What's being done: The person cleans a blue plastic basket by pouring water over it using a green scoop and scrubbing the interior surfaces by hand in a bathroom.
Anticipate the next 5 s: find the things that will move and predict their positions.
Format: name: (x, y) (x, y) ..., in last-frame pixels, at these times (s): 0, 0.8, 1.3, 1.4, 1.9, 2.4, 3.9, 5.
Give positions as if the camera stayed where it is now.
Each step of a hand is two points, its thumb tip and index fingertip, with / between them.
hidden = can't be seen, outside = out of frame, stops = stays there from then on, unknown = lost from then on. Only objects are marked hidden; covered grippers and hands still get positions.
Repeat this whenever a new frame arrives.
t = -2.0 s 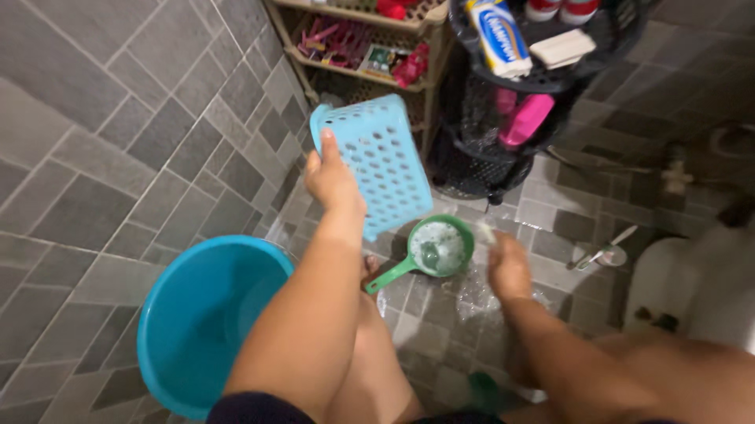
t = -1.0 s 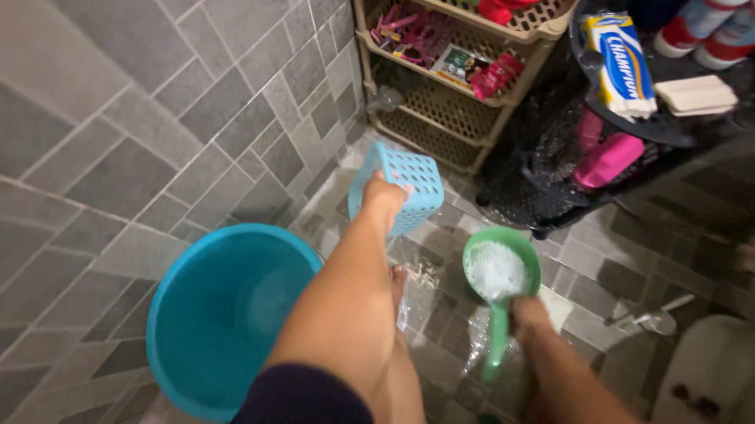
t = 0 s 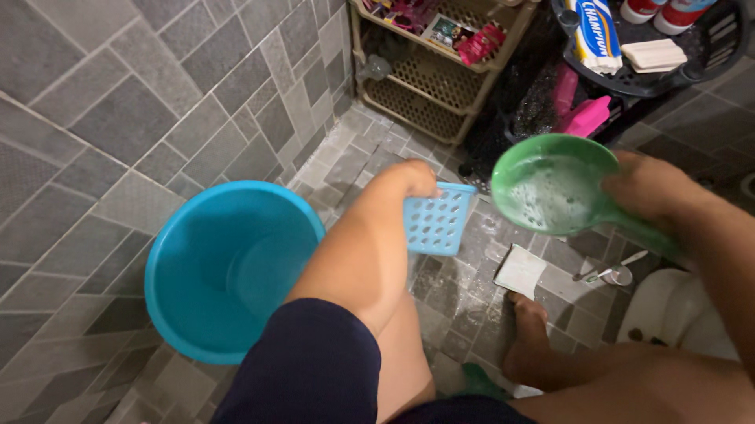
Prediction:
light blue perforated plastic basket: (436, 219) (449, 239) (453, 247) (453, 250) (458, 253) (452, 250) (438, 218) (433, 217)
green plastic water scoop: (557, 185) (542, 237) (488, 202) (491, 206) (517, 245) (501, 182) outside (471, 73)
left hand: (438, 197)/(428, 189) (451, 221)/(440, 209) (455, 229)/(446, 221) (457, 231)/(448, 222) (462, 236)/(452, 228) (456, 231)/(446, 226) (440, 175)/(440, 181) (440, 175)/(441, 186)
right hand: (605, 184)/(596, 168) (568, 242)/(563, 254) (501, 218)/(496, 226) (508, 226)/(504, 235) (530, 238)/(529, 248) (525, 210)/(522, 214) (456, 91)/(458, 76) (441, 85)/(433, 81)

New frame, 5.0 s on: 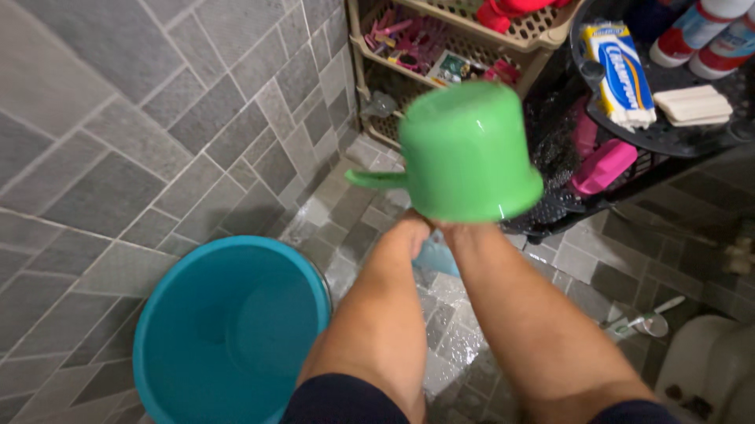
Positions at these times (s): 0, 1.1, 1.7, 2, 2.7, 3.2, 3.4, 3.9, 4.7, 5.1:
light blue perforated plastic basket: (435, 256) (382, 207) (428, 193) (425, 191) (444, 198) (490, 232) (518, 258) (516, 236) (468, 220) (440, 205)
green plastic water scoop: (467, 153) (462, 254) (491, 268) stops
red and white detergent packet: hidden hidden hidden hidden outside outside outside outside (671, 220) (698, 208)
left hand: (443, 211)/(444, 222) (359, 181)/(353, 193) (420, 156)/(421, 160) (409, 164)/(407, 160) (416, 155)/(413, 161) (474, 188)/(473, 192) (516, 209)/(513, 213) (498, 198)/(494, 204) (450, 183)/(451, 186) (412, 175)/(412, 175)
right hand: (439, 128)/(432, 122) (485, 233)/(493, 235) (527, 257)/(514, 235) (725, 196)/(728, 161) outside outside outside outside (667, 217)/(670, 207) (696, 204)/(695, 191)

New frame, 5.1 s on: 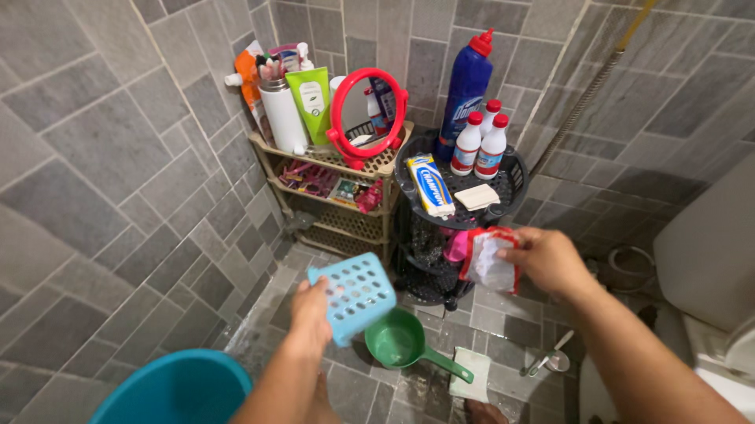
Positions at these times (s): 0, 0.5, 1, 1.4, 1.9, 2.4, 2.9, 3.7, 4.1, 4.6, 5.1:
light blue perforated plastic basket: (354, 297) (357, 298) (354, 296) (357, 297) (372, 301) (378, 320) (388, 332) (400, 327) (382, 292) (353, 257) (355, 257)
red and white detergent packet: (492, 259) (558, 149) (529, 163) stops
left hand: (325, 279)/(327, 278) (330, 280)/(332, 279) (328, 275)/(332, 275) (332, 276)/(335, 276) (348, 282)/(351, 277) (389, 323)/(391, 322) (365, 298)/(368, 299) (341, 270)/(330, 274) (341, 259)/(331, 256) (300, 264)/(297, 255) (310, 266)/(321, 271)
right hand: (500, 255)/(500, 247) (569, 147)/(571, 144) (534, 167)/(548, 160) (526, 179)/(567, 163) (465, 250)/(477, 222) (413, 296)/(404, 308) (451, 315)/(416, 324) (448, 321)/(427, 318) (432, 312)/(413, 301) (389, 282)/(376, 273) (388, 286)/(372, 280)

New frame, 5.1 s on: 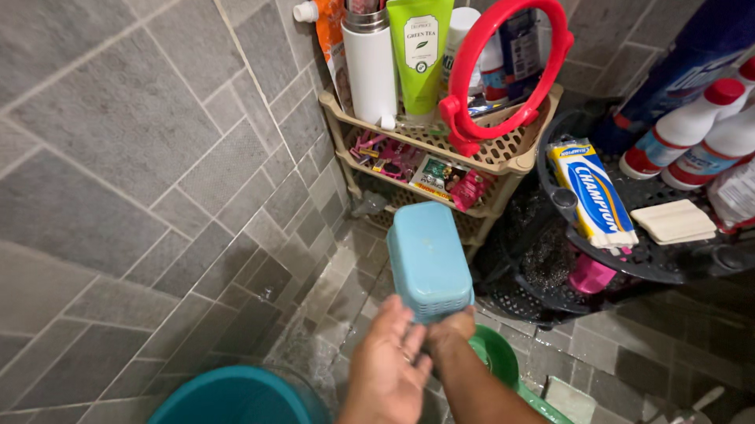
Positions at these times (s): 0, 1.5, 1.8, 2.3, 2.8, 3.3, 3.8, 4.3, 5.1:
light blue perforated plastic basket: (429, 261) (402, 276) (401, 266) (384, 253) (385, 252) (385, 248) (381, 252) (423, 316) (493, 355)
left hand: (389, 300)/(399, 297) (392, 279)/(373, 270) (391, 275)/(373, 268) (394, 267)/(382, 270) (359, 253)/(351, 254) (367, 253)/(356, 251) (379, 257)/(371, 257) (423, 321)/(406, 310) (458, 323)/(443, 310)
right hand: (467, 307)/(446, 293) (422, 319)/(414, 310) (430, 300)/(426, 291) (417, 271)/(417, 261) (401, 280)/(420, 259) (399, 281)/(417, 266) (397, 253)/(414, 236) (433, 333)/(450, 317) (516, 394)/(516, 396)

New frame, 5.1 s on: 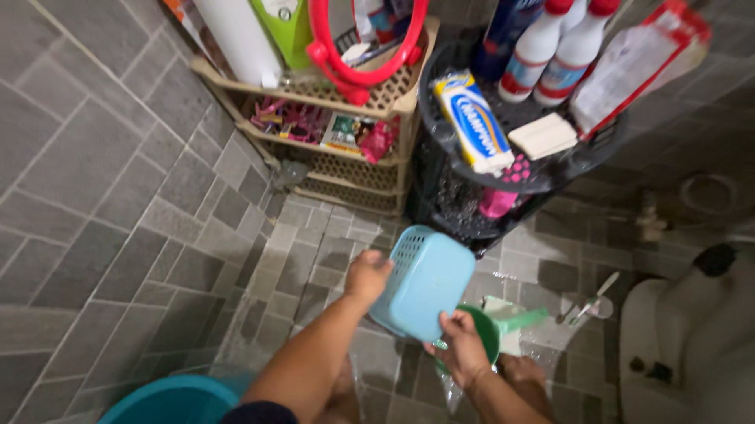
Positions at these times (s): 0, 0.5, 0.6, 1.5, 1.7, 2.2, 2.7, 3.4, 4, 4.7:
light blue perforated plastic basket: (425, 284) (440, 284) (442, 287) (439, 290) (439, 290) (413, 288) (494, 334) outside hidden hidden
left hand: (391, 262)/(377, 252) (397, 263)/(403, 272) (396, 267)/(399, 274) (398, 277)/(402, 269) (394, 274)/(398, 276) (396, 258)/(391, 267) (459, 331)/(411, 278) outside unknown
right hand: (444, 313)/(445, 315) (461, 320)/(462, 319) (460, 321)/(460, 320) (463, 310)/(461, 319) (467, 312)/(463, 318) (459, 300)/(494, 265) (520, 372)/(536, 346) outside unknown

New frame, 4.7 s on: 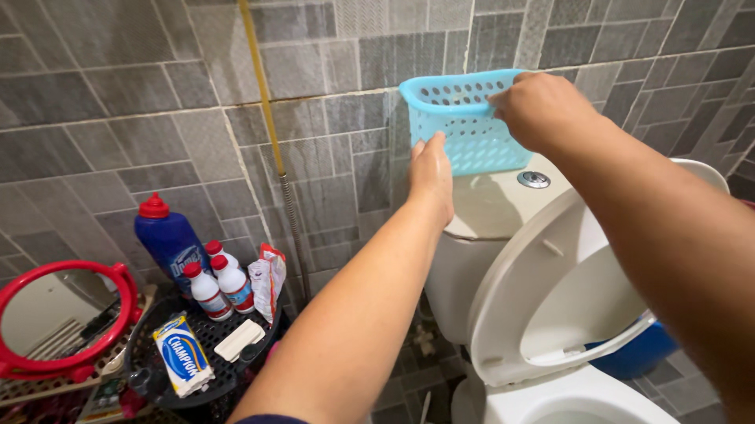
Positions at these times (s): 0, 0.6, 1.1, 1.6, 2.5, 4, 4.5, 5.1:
left hand: (438, 133)/(439, 133) (443, 128)/(438, 131) (340, 175)/(349, 182) (264, 336)/(268, 319) outside outside outside outside
right hand: (504, 116)/(491, 103) (504, 112)/(496, 88) (486, 115)/(465, 86) (270, 350)/(245, 309) outside outside outside outside

